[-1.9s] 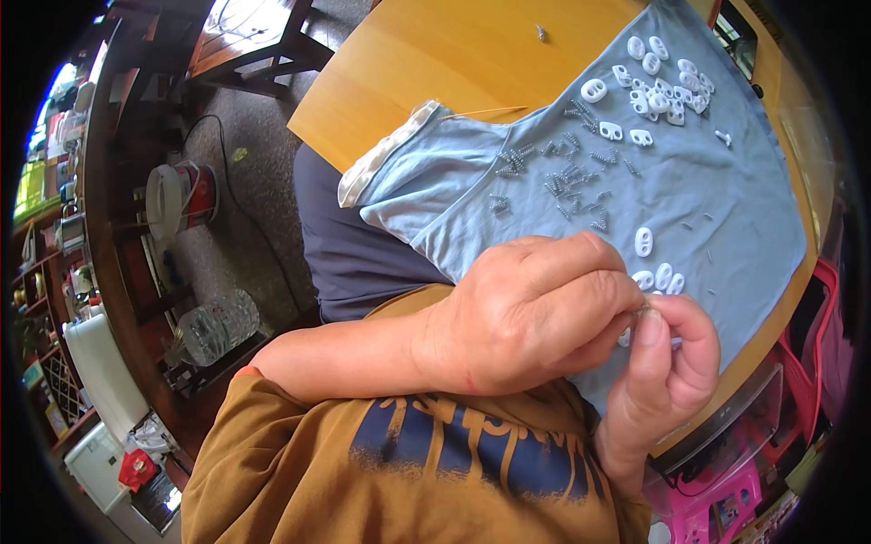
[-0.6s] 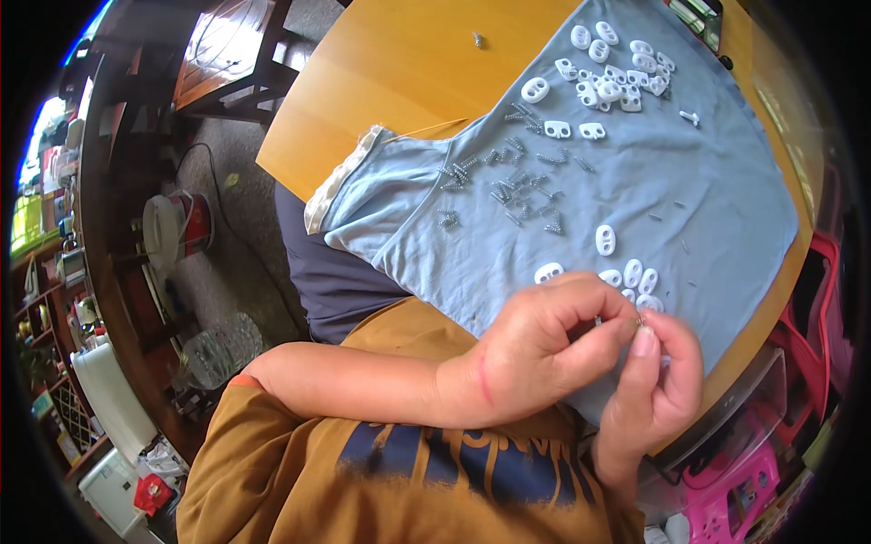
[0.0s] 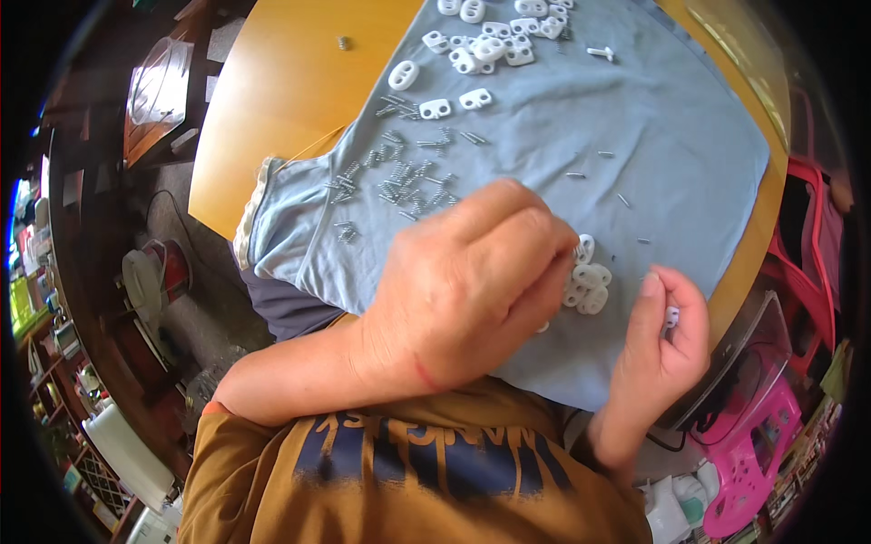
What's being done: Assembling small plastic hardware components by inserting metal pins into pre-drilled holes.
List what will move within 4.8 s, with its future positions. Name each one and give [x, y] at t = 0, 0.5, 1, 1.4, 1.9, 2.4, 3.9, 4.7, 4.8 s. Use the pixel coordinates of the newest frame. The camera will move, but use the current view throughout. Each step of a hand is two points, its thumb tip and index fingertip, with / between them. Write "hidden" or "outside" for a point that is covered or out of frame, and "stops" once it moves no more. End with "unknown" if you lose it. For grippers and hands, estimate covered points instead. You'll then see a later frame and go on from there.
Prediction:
white plastic cord-lock insert: [672, 317] [667, 305] [689, 312] [680, 320] [588, 328] [544, 323] [686, 307] hidden hidden
small metal spring: hidden hidden hidden hidden [480, 264] [487, 292] hidden hidden hidden
left hand: [544, 258]/[560, 243] [520, 214]/[541, 199] [414, 256]/[428, 241] [426, 231]/[436, 214] [435, 270]/[441, 267] [457, 307]/[462, 292] [521, 160]/[534, 150] [442, 323]/[469, 313] [452, 339]/[477, 327]
right hand: [650, 282]/[655, 273] [645, 274]/[650, 272] [672, 279]/[672, 265] [660, 290]/[666, 272] [537, 309]/[552, 275] [498, 301]/[500, 288] [669, 271]/[672, 279] outside outside

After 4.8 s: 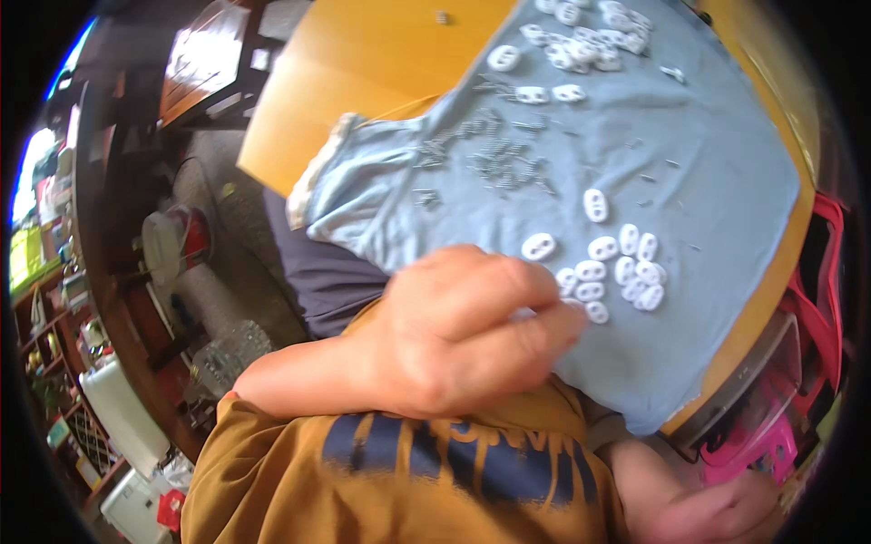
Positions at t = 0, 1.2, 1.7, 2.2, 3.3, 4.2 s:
small tangle of metal springs: [442, 18] hidden hidden [582, 295] [594, 302] [598, 293]
left hand: [535, 318]/[570, 306] [442, 38]/[469, 14] [465, 45]/[473, 34] [552, 296]/[574, 273] [562, 317]/[576, 289] [562, 304]/[563, 285]
right hand: outside [695, 515]/[683, 447] [683, 402]/[660, 383] [578, 306]/[586, 287] [594, 321]/[593, 298] [605, 292]/[593, 293]

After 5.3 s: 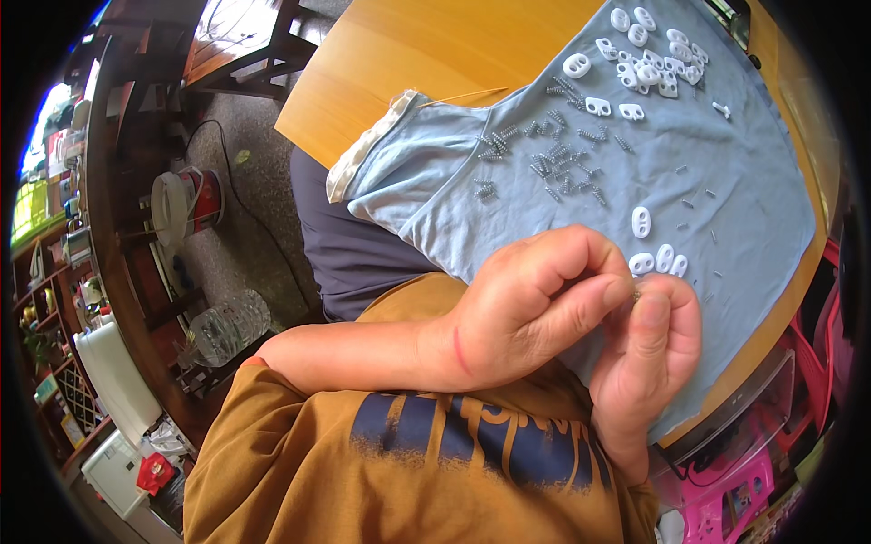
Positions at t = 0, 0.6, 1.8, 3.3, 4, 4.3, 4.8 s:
white plastic cord-lock insert: hidden hidden hidden [699, 359] [704, 383] [692, 381] [664, 376]
small tangle of metal springs: [636, 290] hidden [645, 289] [659, 298] [662, 340] [663, 353] [662, 324]
left hand: [616, 290]/[611, 285] [595, 283]/[617, 268] [602, 272]/[623, 268] [621, 294]/[622, 293] [611, 337]/[616, 329] [616, 353]/[624, 346] [608, 319]/[622, 314]
right hand: [653, 296]/[638, 296] [646, 293]/[640, 297] [642, 300]/[649, 290] [681, 319]/[685, 315] [700, 342]/[705, 330] [649, 362]/[662, 341] [635, 345]/[649, 348]

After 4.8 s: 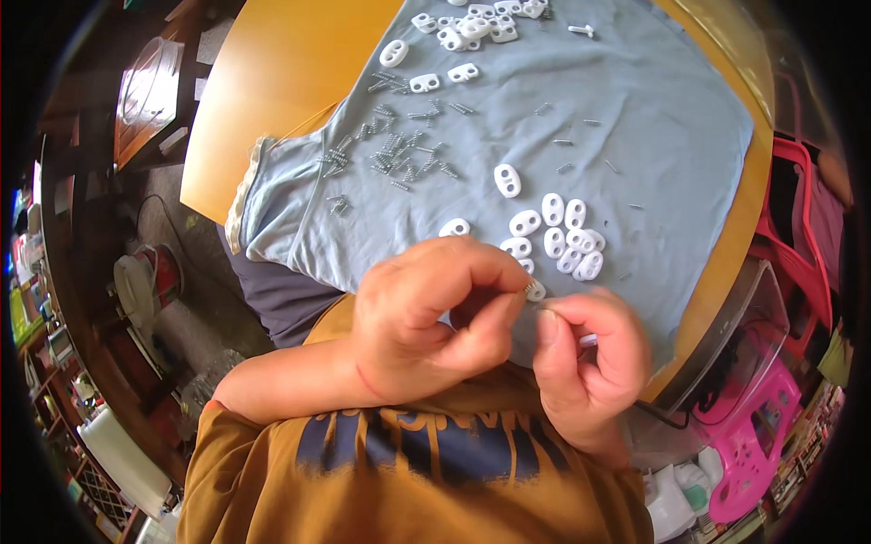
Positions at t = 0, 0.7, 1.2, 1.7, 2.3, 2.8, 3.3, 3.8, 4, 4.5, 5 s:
white plastic cord-lock insert: [588, 340] [572, 361] hidden hidden [705, 295] [699, 240] [638, 314] [644, 309] [642, 311] [634, 305] [630, 307]
small tangle of metal springs: [529, 288] [630, 193] [678, 138] [678, 138] [633, 228] [574, 316] [601, 271] [601, 293] [595, 290] [590, 276] [587, 280]
left hand: [497, 295]/[507, 285] [625, 134]/[628, 125] [675, 450]/[689, 462] [626, 204]/[643, 186] [636, 133]/[643, 124] [529, 321]/[529, 318] [580, 269]/[587, 281] [575, 306]/[591, 292] [570, 305]/[582, 290] [540, 274]/[562, 266] [540, 268]/[561, 263]
right hand: [543, 313]/[556, 314] [535, 330]/[553, 333] [616, 364]/[628, 346] [644, 324]/[655, 308] [691, 242]/[689, 245] [685, 192]/[682, 188] [591, 293]/[607, 257] [603, 292]/[614, 269] [599, 293]/[609, 273] [590, 283]/[599, 268] [588, 281]/[595, 273]

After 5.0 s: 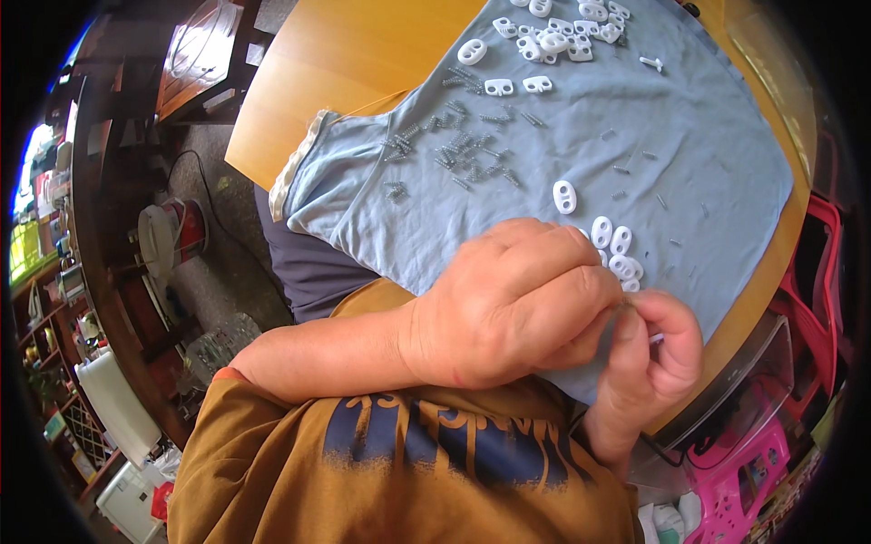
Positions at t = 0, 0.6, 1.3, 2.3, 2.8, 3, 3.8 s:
small metal spring: hidden [631, 323] [633, 326] hidden hidden hidden [668, 374]
left hand: [580, 286]/[602, 284] [669, 176]/[662, 168] [599, 336]/[633, 308] [609, 392]/[632, 374] outside/[644, 540] [477, 532]/[613, 526] [538, 488]/[617, 457]
right hand: [621, 306]/[630, 299] [628, 321]/[643, 317] [623, 327]/[633, 323] [638, 373]/[629, 363] [653, 375]/[660, 365] stops

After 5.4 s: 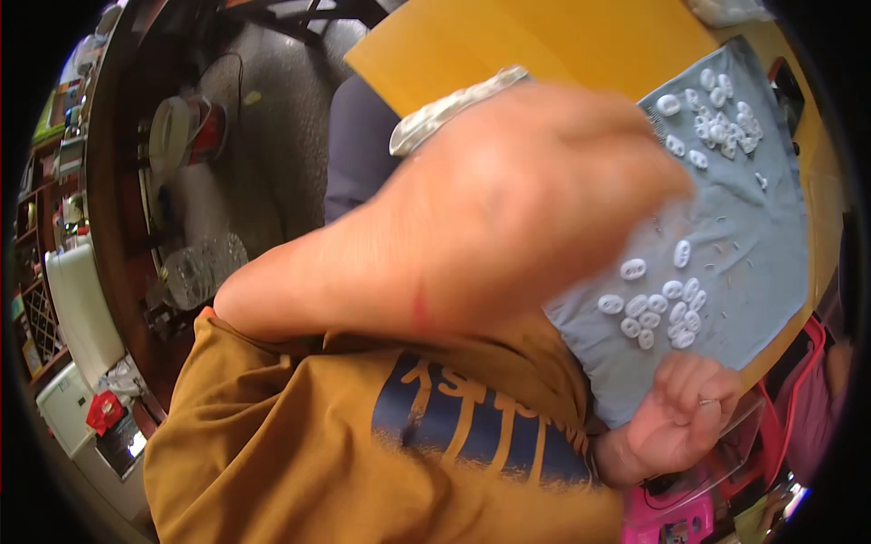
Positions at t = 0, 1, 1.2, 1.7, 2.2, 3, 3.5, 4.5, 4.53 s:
small metal spring: [709, 401] [730, 319] [717, 326] [674, 314] [618, 301] [651, 297] [659, 306] [650, 305] [650, 305]
left hand: [622, 246]/[656, 210] [629, 134]/[647, 131] [572, 65]/[570, 57] [665, 325]/[705, 299] [598, 310]/[619, 298] [631, 298]/[633, 293] [644, 312]/[642, 311] [622, 313]/[624, 310] [622, 313]/[624, 310]
right hand: [699, 399]/[703, 397] [736, 325]/[728, 317] [724, 332]/[717, 317] [701, 318]/[689, 306] [656, 334]/[624, 301] [658, 338]/[678, 289] [656, 330]/[696, 286] [647, 322]/[671, 302] [646, 322]/[669, 303]

